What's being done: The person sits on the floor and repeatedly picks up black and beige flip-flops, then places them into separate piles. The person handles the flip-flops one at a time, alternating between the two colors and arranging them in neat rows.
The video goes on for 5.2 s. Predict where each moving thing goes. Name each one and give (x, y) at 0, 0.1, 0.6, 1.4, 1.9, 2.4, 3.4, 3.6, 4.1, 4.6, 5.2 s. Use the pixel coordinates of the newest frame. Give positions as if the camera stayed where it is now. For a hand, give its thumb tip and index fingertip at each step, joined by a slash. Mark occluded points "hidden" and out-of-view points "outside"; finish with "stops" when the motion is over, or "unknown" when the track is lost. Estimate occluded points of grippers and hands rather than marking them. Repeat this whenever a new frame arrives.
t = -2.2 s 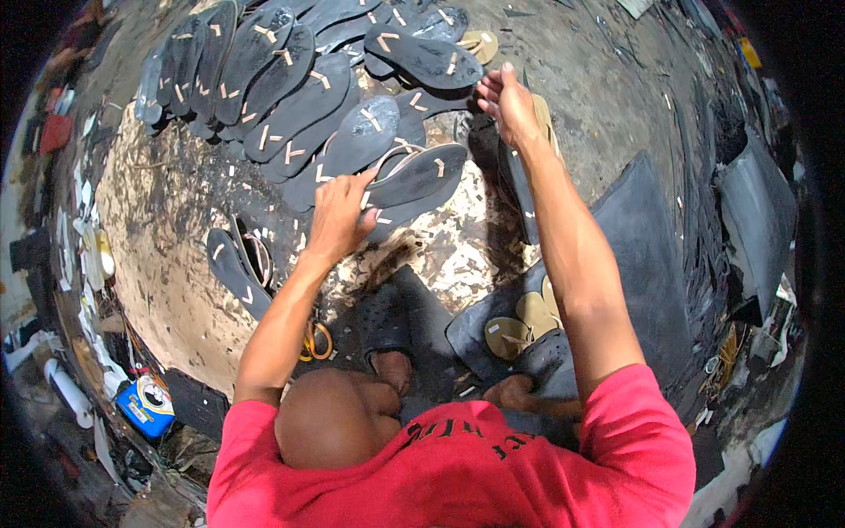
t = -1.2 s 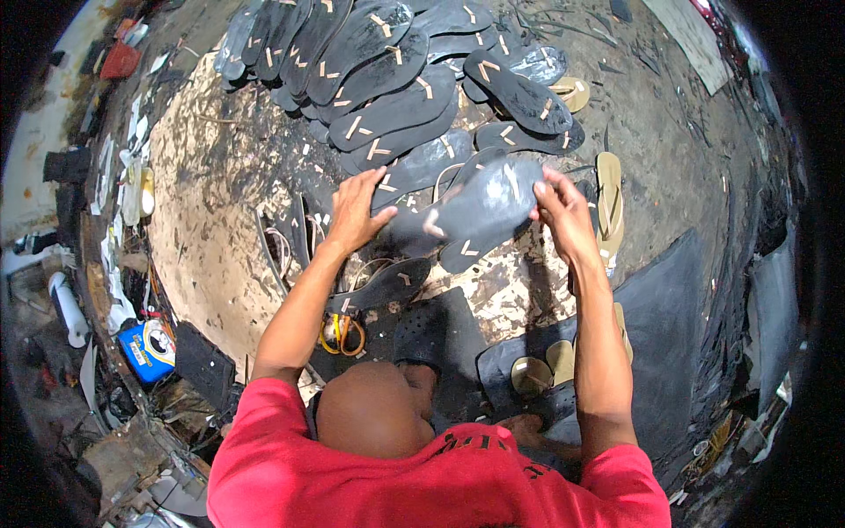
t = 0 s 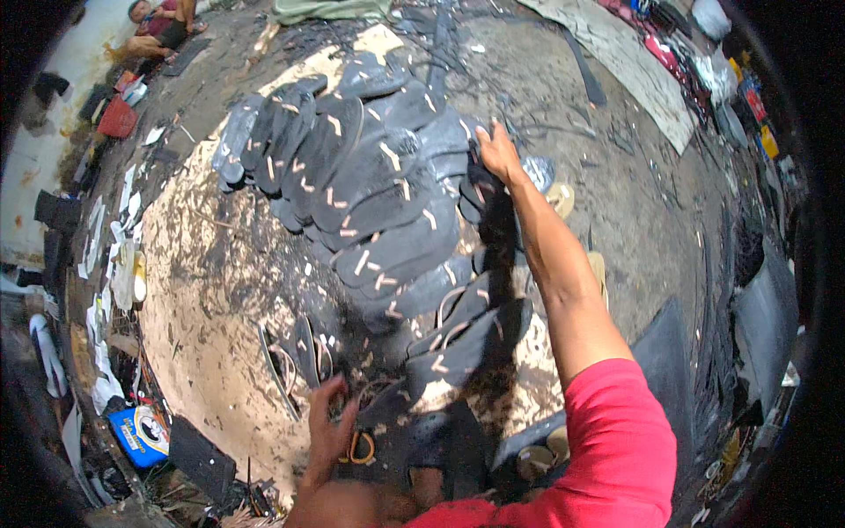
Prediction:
beige flip-flop with black sole: (446, 136) (442, 135) (535, 80) (713, 398) (627, 399) stops
beige flip-flop with black sole: (597, 275) (597, 275) (597, 275) (597, 275) (597, 275) (597, 275) (587, 304) (574, 295) (649, 360) (647, 380) (640, 380)
beige flip-flop with black sole: (572, 332) (572, 332) (572, 332) (572, 332) (572, 332) (572, 332) (572, 332) (555, 334) (566, 316) (581, 325) (581, 325)
left hand: (352, 405)/(339, 382) (339, 421)/(325, 400) (408, 288)/(386, 227) (696, 340)/(695, 337) (608, 368)/(602, 360) (606, 373)/(599, 362) (723, 471)/(750, 415) (556, 329)/(526, 301) (557, 315)/(558, 282) (634, 346)/(629, 337) (633, 351)/(644, 338)
right hand: (476, 129)/(494, 123) (476, 118)/(498, 115) (572, 80)/(578, 71) (701, 432)/(699, 413) (633, 422)/(634, 417) (626, 422)/(630, 417) (587, 338)/(598, 324) (572, 323)/(591, 310) (648, 388)/(650, 378) (659, 405)/(661, 396) (636, 406)/(651, 401)

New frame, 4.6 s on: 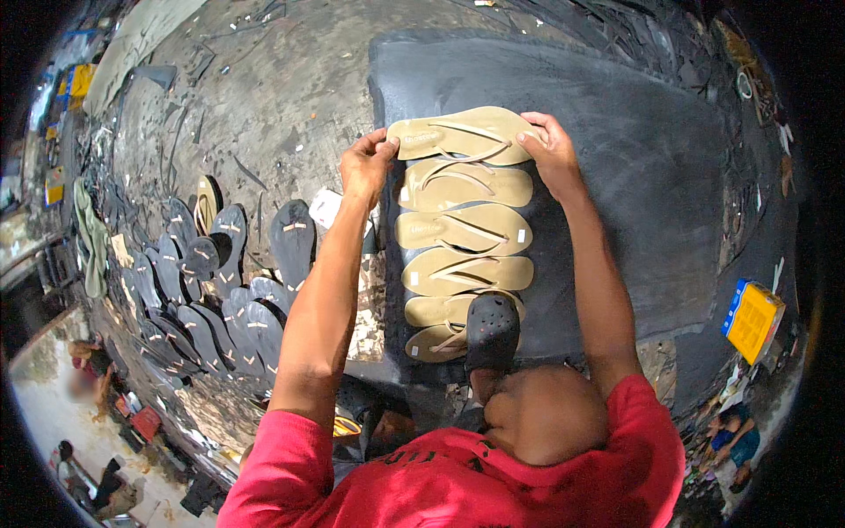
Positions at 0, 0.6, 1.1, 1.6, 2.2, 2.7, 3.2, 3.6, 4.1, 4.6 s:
beige flip-flop with black sole: (263, 333) (263, 333) (263, 333) (263, 333) hidden hidden (262, 318) (297, 264) (452, 78) (451, 70)
beige flip-flop with black sole: (293, 240) (293, 240) (298, 239) (388, 178) (462, 101) (463, 109) (456, 103) stops
left hand: (395, 141)/(389, 136) (399, 146)/(389, 124) (297, 223)/(271, 223) (335, 147)/(346, 147) (400, 115)/(388, 111) (423, 126)/(420, 106) (276, 304)/(232, 314) (306, 299)/(276, 267) (378, 77)/(373, 70) (389, 82)/(372, 82)
right hand: (522, 135)/(521, 117) (516, 154)/(526, 130) (547, 130)/(545, 114) (445, 214)/(423, 182) (509, 102)/(514, 87) (511, 104)/(508, 92) (478, 97)/(476, 80) (370, 241)/(352, 194) (518, 83)/(518, 61) (499, 70)/(504, 56)

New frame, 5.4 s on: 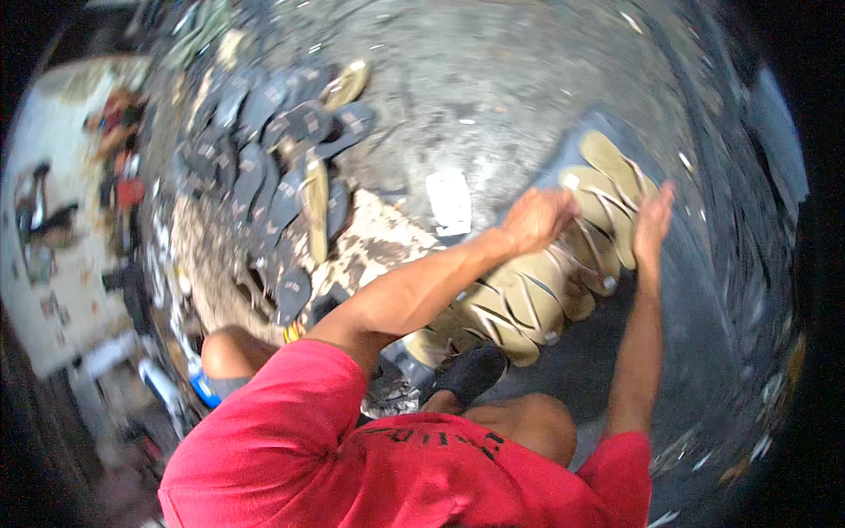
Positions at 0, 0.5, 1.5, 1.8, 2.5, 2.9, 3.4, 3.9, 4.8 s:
beige flip-flop with black sole: (316, 209) (307, 206) (242, 280) (239, 285) (472, 512) (513, 447) (517, 424) (512, 414) (492, 422)
beige flip-flop with black sole: (337, 209) (337, 209) (368, 241) (352, 239) (341, 236) stops
left hand: (570, 217)/(564, 207) (344, 243)/(310, 204) (248, 268)/(271, 262) (222, 276)/(230, 250) (465, 447)/(502, 419) (494, 398)/(498, 384) (481, 381)/(480, 371) (482, 413)/(507, 408) (259, 210)/(239, 205)
right hand: (642, 199)/(664, 187) (576, 283)/(603, 262) (390, 225)/(404, 206) (354, 229)/(356, 213) (528, 484)/(546, 467) (545, 455)/(556, 442) (536, 432)/(547, 424) (531, 431)/(542, 426) (558, 443)/(574, 435)

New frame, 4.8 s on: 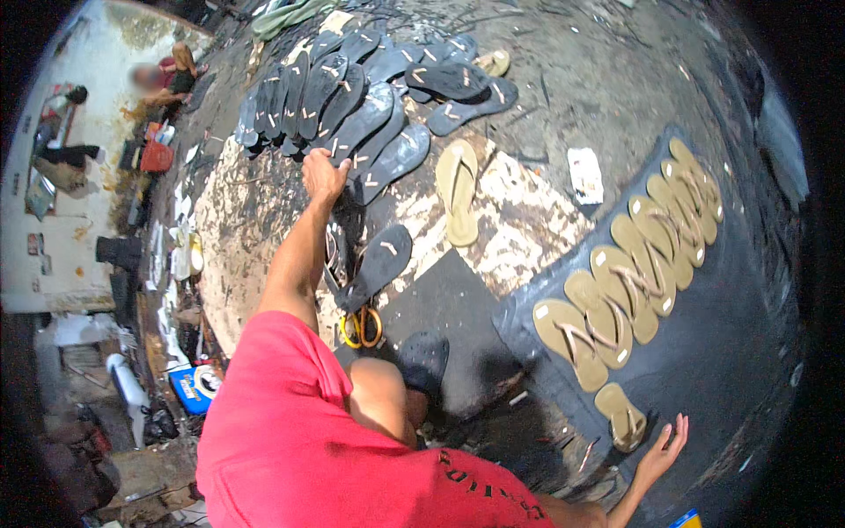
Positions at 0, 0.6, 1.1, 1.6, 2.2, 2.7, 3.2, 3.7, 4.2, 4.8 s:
black-soled flip-flop: hidden (303, 92) (300, 89) (403, 188) (406, 202) (406, 202) (406, 202) hidden hidden hidden
black-soled flip-flop: (362, 121) (362, 121) (362, 121) (362, 121) (328, 86) (273, 200) (262, 202) hidden hidden hidden
beige flip-flop with black sole: hidden hidden hidden hidden hidden (317, 103) (300, 96) (766, 260) (653, 398) (646, 397)
left hand: (350, 165)/(325, 154) (294, 125)/(292, 137) (290, 119)/(287, 126) (365, 204)/(363, 199) (318, 122)/(286, 102) (278, 192)/(267, 195) (291, 117)/(300, 115) (772, 330)/(757, 333) (628, 362)/(625, 354) (616, 361)/(632, 352)
right hand: (670, 428)/(681, 418) (730, 313)/(736, 289) (691, 242)/(692, 214) (697, 257)/(700, 229) (730, 270)/(734, 241) (729, 261)/(733, 233) (740, 283)/(746, 251) (773, 347)/(797, 317) (666, 421)/(673, 410) (652, 418)/(668, 410)

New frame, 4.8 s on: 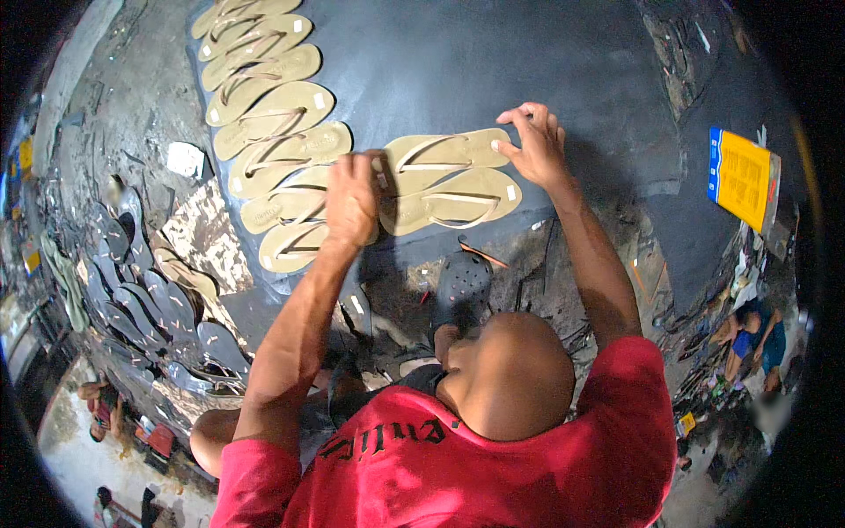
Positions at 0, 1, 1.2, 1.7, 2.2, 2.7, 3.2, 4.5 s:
beige flip-flop with black sole: (185, 275) (198, 176) (165, 159) (355, 184) (530, 75) (427, 110) stops
left hand: (370, 184)/(371, 158) (191, 249)/(214, 214) (167, 231)/(189, 196) (271, 204)/(298, 198) (173, 217)/(155, 237) (354, 133)/(352, 130) (348, 128)/(340, 117) (194, 346)/(189, 341)
right hand: (509, 142)/(513, 116) (329, 86)/(326, 40) (231, 245)/(198, 188) (415, 147)/(404, 119) (571, 121)/(562, 113) (488, 106)/(489, 88) (525, 103)/(533, 85) (559, 167)/(561, 150)

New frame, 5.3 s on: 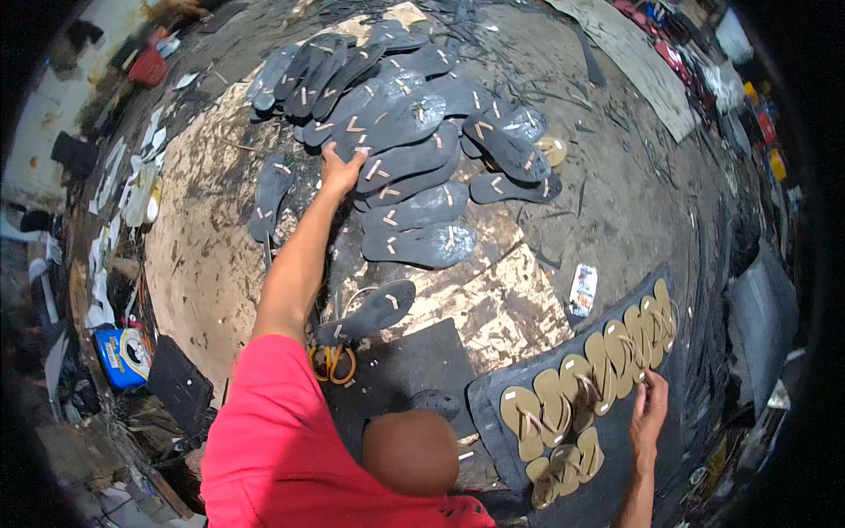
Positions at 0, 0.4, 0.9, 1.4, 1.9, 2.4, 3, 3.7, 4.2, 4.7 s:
black-soled flip-flop: (389, 127) (426, 125) (510, 255) stops
beige flip-flop with black sole: (408, 158) (450, 168) (493, 297) (497, 296) (497, 296) (497, 296) (497, 296) (485, 277) (478, 265) (609, 456)
black-soled flip-flop: (415, 182) (415, 182) (415, 182) (444, 154) (436, 205) hidden hidden hidden hidden hidden
beige flip-flop with black sole: hidden hidden (395, 138) (389, 140) (577, 293) (694, 444) (615, 441) (602, 434) stops
left hand: (366, 151)/(331, 141) (382, 155)/(355, 149) (378, 177)/(364, 168) (402, 176)/(409, 160) (380, 113)/(363, 85) (693, 391)/(689, 367) (609, 409)/(608, 398) (594, 406)/(607, 397) (459, 305)/(445, 259) (606, 441)/(598, 433)
right hand: (644, 398)/(648, 384) (599, 335)/(600, 320) (513, 286)/(513, 288) (559, 341)/(557, 335) (623, 363)/(638, 347) (687, 456)/(701, 448) (617, 459)/(624, 455) (599, 452)/(613, 449) (620, 468)/(627, 460) (612, 469)/(617, 454)

